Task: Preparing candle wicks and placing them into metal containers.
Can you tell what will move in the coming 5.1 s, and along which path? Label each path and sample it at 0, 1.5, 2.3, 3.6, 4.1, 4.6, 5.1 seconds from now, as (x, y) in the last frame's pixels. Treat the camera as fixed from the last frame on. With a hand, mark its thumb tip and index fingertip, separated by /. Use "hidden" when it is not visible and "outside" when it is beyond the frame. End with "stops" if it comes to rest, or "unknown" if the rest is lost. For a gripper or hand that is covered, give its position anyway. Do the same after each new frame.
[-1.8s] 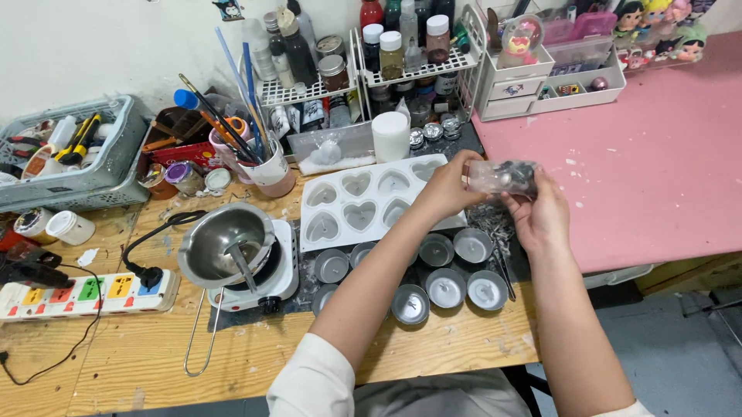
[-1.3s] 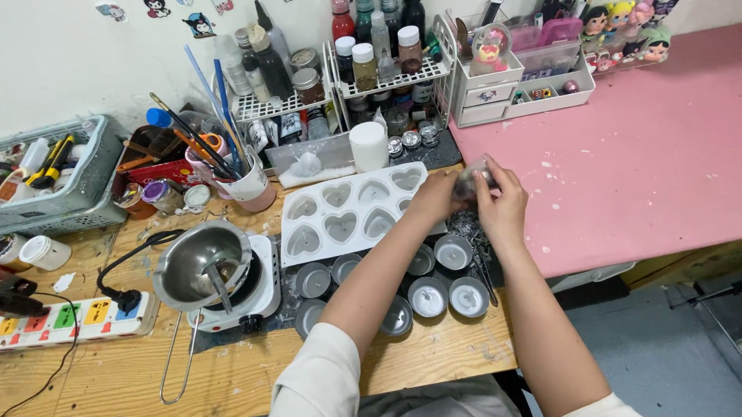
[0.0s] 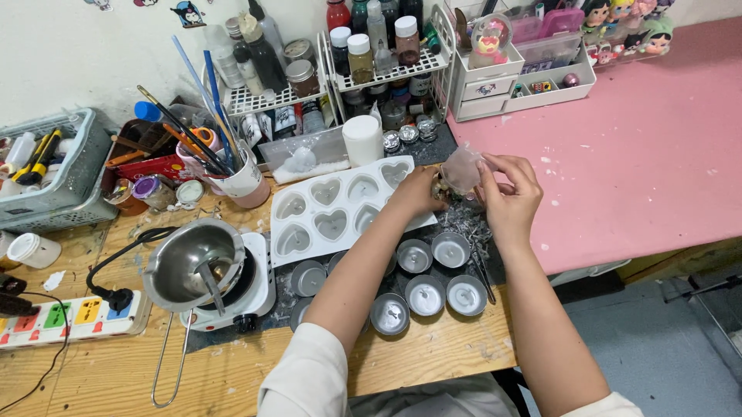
small clear plastic bag: (461, 169) (485, 154) (496, 166) stops
metal tweezers: (483, 276) (483, 276) (483, 276) (513, 229) (515, 232) (513, 220) (505, 221)
left hand: (444, 211)/(438, 171) (425, 222)/(433, 207) (416, 228)/(419, 217) (448, 279)/(445, 235) (449, 269)/(437, 233) (450, 269)/(440, 223) (446, 263)/(436, 223)
right hand: (481, 166)/(484, 153) (506, 179)/(535, 158) (495, 214)/(506, 209) (519, 227)/(520, 225) (521, 228)/(518, 226) (527, 228)/(522, 227) (504, 234)/(509, 224)

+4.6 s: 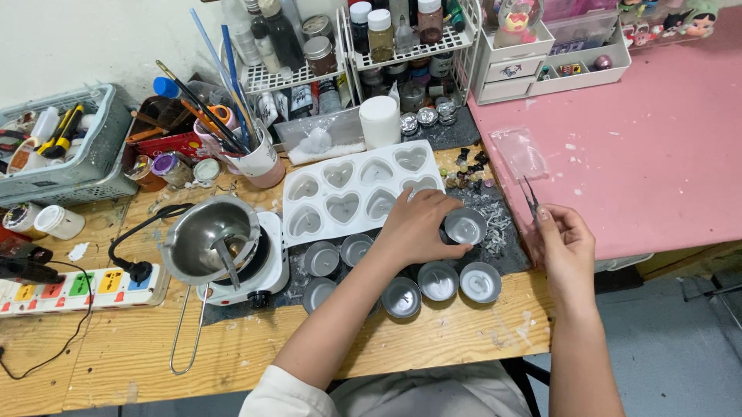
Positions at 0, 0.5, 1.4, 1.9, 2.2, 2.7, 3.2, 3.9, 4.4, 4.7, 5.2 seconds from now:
metal tweezers: (532, 205) (524, 205) (518, 211) (531, 178) (499, 142) (469, 156) (461, 163) (481, 156) (437, 196) (429, 200) (440, 193)
round metal candle tin: (480, 283) (480, 283) (480, 272) (410, 224) (392, 215) stops
small green charm: hidden hidden hidden hidden hidden hidden hidden (437, 161) (392, 209) stops
left hand: (466, 251)/(458, 206) (462, 245)/(453, 206) (477, 301)/(474, 253) (416, 248)/(401, 206) (401, 237)/(381, 197) (395, 229)/(372, 191) stops
right hand: (546, 213)/(542, 212) (522, 218)/(528, 209) (514, 222)/(518, 210) (521, 183)/(527, 170) (488, 140)/(492, 133) (462, 162)/(463, 152) (455, 169)/(461, 160) (470, 161)/(471, 154) (434, 206)/(428, 194) (424, 212)/(419, 198) (437, 205)/(432, 191)

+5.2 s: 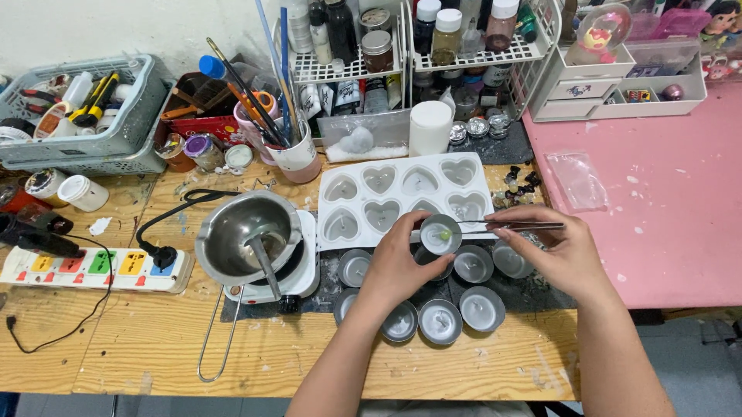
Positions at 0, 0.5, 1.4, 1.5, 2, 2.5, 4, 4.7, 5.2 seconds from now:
metal tweezers: (510, 226) (526, 212) (493, 233) (493, 233) (515, 217) (581, 184) (546, 189) (553, 195) (529, 220)
small green charm: (445, 235) (445, 235) (445, 236) (445, 236) (445, 234) (438, 228) (445, 239) (440, 237) (446, 252)
small black charm: hidden hidden hidden hidden hidden hidden hidden (496, 193) (465, 230)
left hand: (451, 259)/(426, 213) (450, 260)/(428, 213) (451, 261)/(432, 215) (450, 261)/(432, 216) (449, 258)/(432, 213) (437, 253)/(424, 206) (444, 265)/(430, 215) (443, 262)/(426, 215) (444, 275)/(437, 217)
right hand: (502, 238)/(497, 221) (523, 215)/(529, 205) (486, 242)/(488, 232) (488, 242)/(488, 231) (504, 229)/(507, 216) (564, 182)/(575, 174) (540, 189)/(545, 186) (550, 191)/(549, 185) (526, 222)/(542, 209)

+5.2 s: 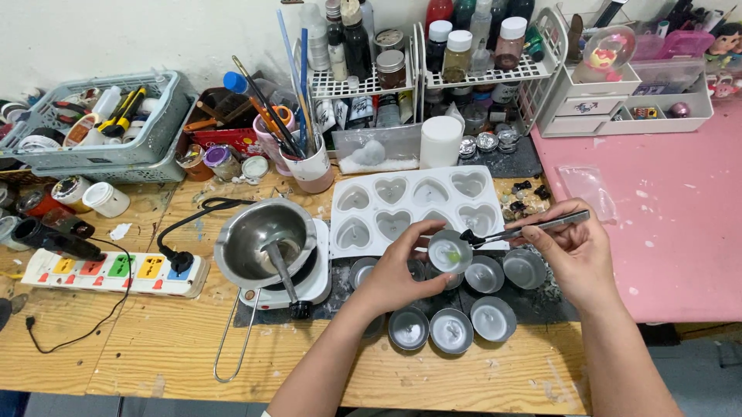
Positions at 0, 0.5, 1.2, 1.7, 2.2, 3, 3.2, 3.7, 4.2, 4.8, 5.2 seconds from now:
metal tweezers: (533, 228) (532, 233) (513, 243) (517, 245) (519, 247) (516, 250) (512, 250) (523, 244) (517, 243) (578, 290) (557, 297)
round metal candle tin: (449, 251) (454, 257) (459, 268) (458, 267) (456, 266) (454, 265) (454, 264) (453, 261) (457, 268) (536, 302) (529, 315)
small green charm: (452, 257) (454, 267) (455, 279) (455, 278) (452, 275) (451, 274) (450, 272) (452, 270) (458, 272) (534, 311) (528, 326)
small black charm: (471, 237) (465, 243) (456, 255) (458, 254) (456, 253) (454, 252) (452, 251) (451, 248) (453, 253) (538, 291) (530, 308)
left hand: (451, 280)/(444, 224) (444, 268)/(455, 229) (447, 271)/(463, 242) (445, 273)/(463, 242) (441, 273)/(462, 239) (442, 272)/(460, 236) (441, 271)/(459, 235) (444, 273)/(457, 233) (457, 302)/(463, 241) (462, 316)/(467, 275) (478, 337)/(464, 291)
right hand: (531, 230)/(546, 218) (528, 236)/(545, 223) (507, 252)/(519, 228) (510, 255)/(524, 237) (512, 255)/(526, 241) (508, 256)/(521, 244) (505, 258)/(517, 243) (507, 256)/(522, 240) (496, 248)/(496, 246) (558, 296)/(572, 297) (548, 309)/(562, 315)

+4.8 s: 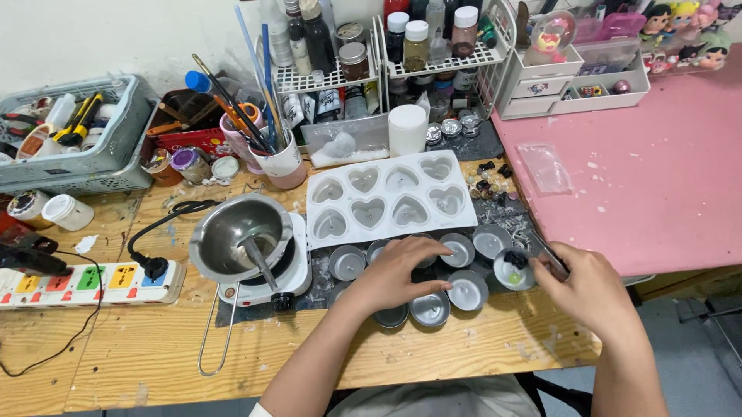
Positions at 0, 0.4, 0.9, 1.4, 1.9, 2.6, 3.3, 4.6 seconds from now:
metal tweezers: (552, 257) (534, 267) (554, 264) (513, 266) (503, 243) (552, 163) (538, 180) (544, 180)
round metal candle tin: (515, 270) (510, 284) stops
round metal candle tin: (466, 291) (466, 291) (469, 290) (475, 287) (468, 260) (430, 224) stops
small green charm: (514, 278) (510, 294) stops
small black charm: (516, 259) (510, 277) stops
left hand: (448, 292)/(450, 253) (464, 310)/(448, 269) (468, 318)/(455, 264) (470, 320)/(464, 266) (471, 298)/(458, 235) (436, 254)/(416, 206) stops
right hand: (535, 264)/(547, 265) (526, 279)/(540, 283) (531, 271)/(544, 266) (497, 275)/(495, 260) (485, 253)/(493, 249) (565, 148)/(536, 162) (525, 186)/(531, 182) (525, 186)/(522, 190)

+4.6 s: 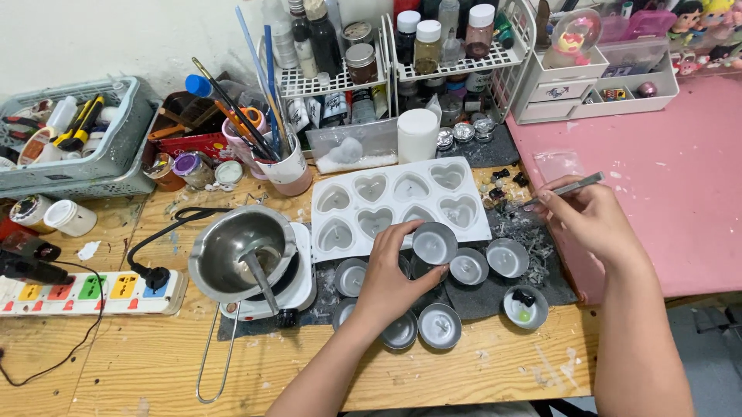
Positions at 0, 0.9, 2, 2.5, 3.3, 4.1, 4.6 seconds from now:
metal tweezers: (561, 191) (521, 224) (496, 244) (491, 242) (493, 241) (550, 188) (538, 198)
round metal candle tin: (434, 244) (441, 262) (447, 276) (450, 282) (450, 278) (436, 256) (439, 257)
small black charm: hidden (455, 244) (451, 271) (453, 274) (450, 270) (437, 244) (440, 247)
left hand: (442, 271)/(419, 222) (453, 295)/(445, 233) (449, 311)/(450, 250) (449, 317)/(460, 256) (451, 312)/(455, 253) (445, 285)/(434, 231) (446, 289)/(437, 233)
right hand: (540, 197)/(537, 201) (509, 228)/(505, 229) (483, 254)/(480, 255) (479, 253)/(477, 254) (479, 254)/(476, 249) (548, 190)/(552, 184) (528, 208)/(532, 199)

